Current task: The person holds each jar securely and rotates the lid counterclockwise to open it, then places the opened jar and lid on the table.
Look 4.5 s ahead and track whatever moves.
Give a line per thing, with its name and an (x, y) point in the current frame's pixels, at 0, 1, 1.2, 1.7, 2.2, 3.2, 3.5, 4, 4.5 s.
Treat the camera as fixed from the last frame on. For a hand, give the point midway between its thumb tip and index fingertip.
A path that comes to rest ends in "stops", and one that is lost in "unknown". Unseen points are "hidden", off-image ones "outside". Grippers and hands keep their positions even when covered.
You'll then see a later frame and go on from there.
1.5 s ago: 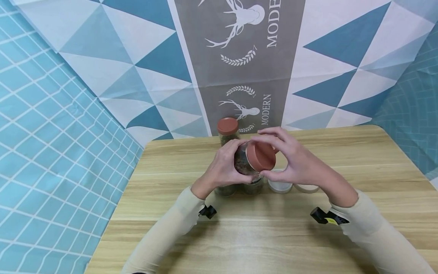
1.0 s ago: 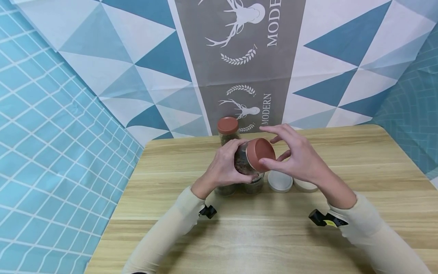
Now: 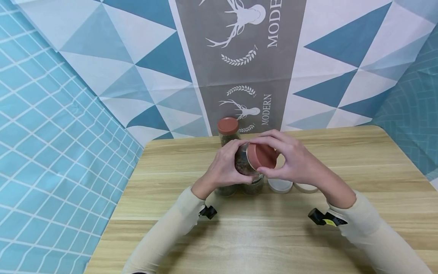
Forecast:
red screw lid: (262, 156) (261, 154) (261, 154) (264, 155) (262, 156) (270, 155) (279, 153) (296, 152) (318, 153)
right hand: (253, 157) (257, 152) (256, 149) (252, 153) (251, 158) (260, 161) (270, 159) (289, 157) (310, 159)

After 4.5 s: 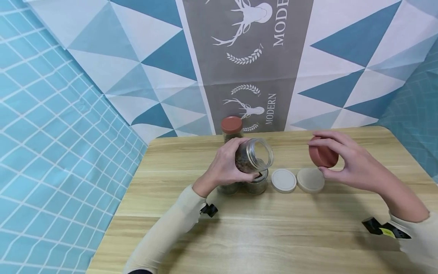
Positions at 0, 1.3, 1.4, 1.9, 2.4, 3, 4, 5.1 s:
clear jar of coffee beans: (253, 156) (253, 156) (253, 156) (253, 157) (254, 158) (255, 157) (255, 152) (224, 154)
red screw lid: (323, 153) (342, 159) (342, 160) (340, 166) (337, 172) (333, 178) stops
left hand: (251, 158) (251, 158) (251, 158) (252, 159) (252, 160) (252, 159) (252, 155) (222, 156)
right hand: (315, 159) (333, 165) (333, 166) (332, 171) (328, 176) (325, 181) (322, 184) (323, 185)

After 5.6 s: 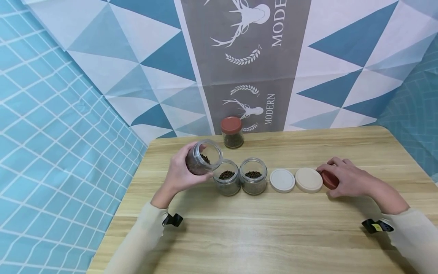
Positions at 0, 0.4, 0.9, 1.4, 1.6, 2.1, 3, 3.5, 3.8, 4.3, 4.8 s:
clear jar of coffee beans: (203, 158) (199, 161) (195, 161) (191, 159) (192, 161) (196, 167) (199, 175) (201, 178) stops
left hand: (202, 159) (198, 162) (196, 162) (192, 161) (193, 163) (196, 169) (200, 177) (201, 181) (202, 181) (201, 181) (199, 174)

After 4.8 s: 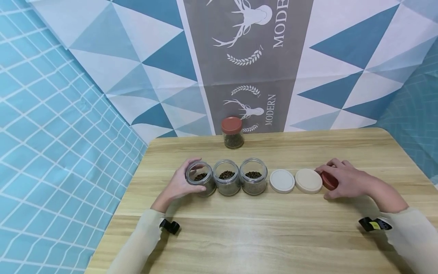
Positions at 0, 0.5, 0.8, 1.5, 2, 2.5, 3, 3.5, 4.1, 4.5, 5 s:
left hand: (199, 174) (197, 169) (196, 167) (198, 164) (198, 165) (200, 165) (201, 166) (205, 164) stops
right hand: (319, 186) (318, 177) (315, 171) (303, 155) (291, 151) (271, 146) (257, 136) (243, 132) (231, 128) (225, 128) (222, 130)

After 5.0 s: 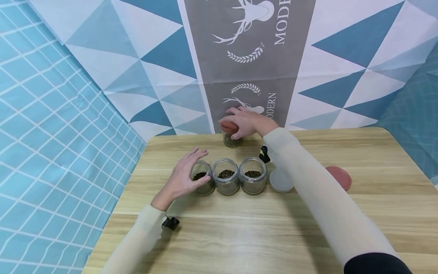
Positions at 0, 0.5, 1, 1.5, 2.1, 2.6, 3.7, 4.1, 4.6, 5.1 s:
red-lidded jar of dried leaves: (232, 132) (232, 132) (233, 132) (236, 136) (237, 136) (236, 135) (241, 123) (242, 120) (249, 122) (262, 126)
right hand: (222, 129) (218, 131) (220, 133) (225, 136) (226, 136) (225, 134) (234, 120) (236, 118) (244, 121) (258, 127)

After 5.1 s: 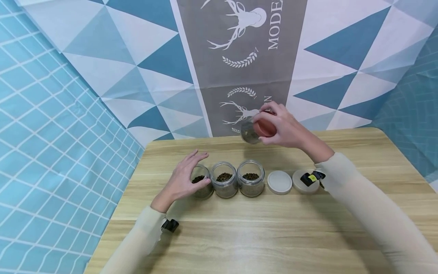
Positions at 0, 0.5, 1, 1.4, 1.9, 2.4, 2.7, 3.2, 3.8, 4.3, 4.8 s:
red-lidded jar of dried leaves: (257, 129) (282, 127) (291, 130) (292, 133) (289, 141) (283, 142) (277, 143) (265, 149) (256, 155) (253, 156) (249, 155)
left hand: (205, 167) (204, 167) (209, 159) (211, 153) (220, 153) (226, 154) (234, 153) (246, 154) (253, 155) (250, 156) (246, 156)
right hand: (254, 129) (279, 129) (289, 132) (291, 136) (292, 142) (287, 144) (280, 146) (268, 152) (253, 159) (250, 161) (253, 150)

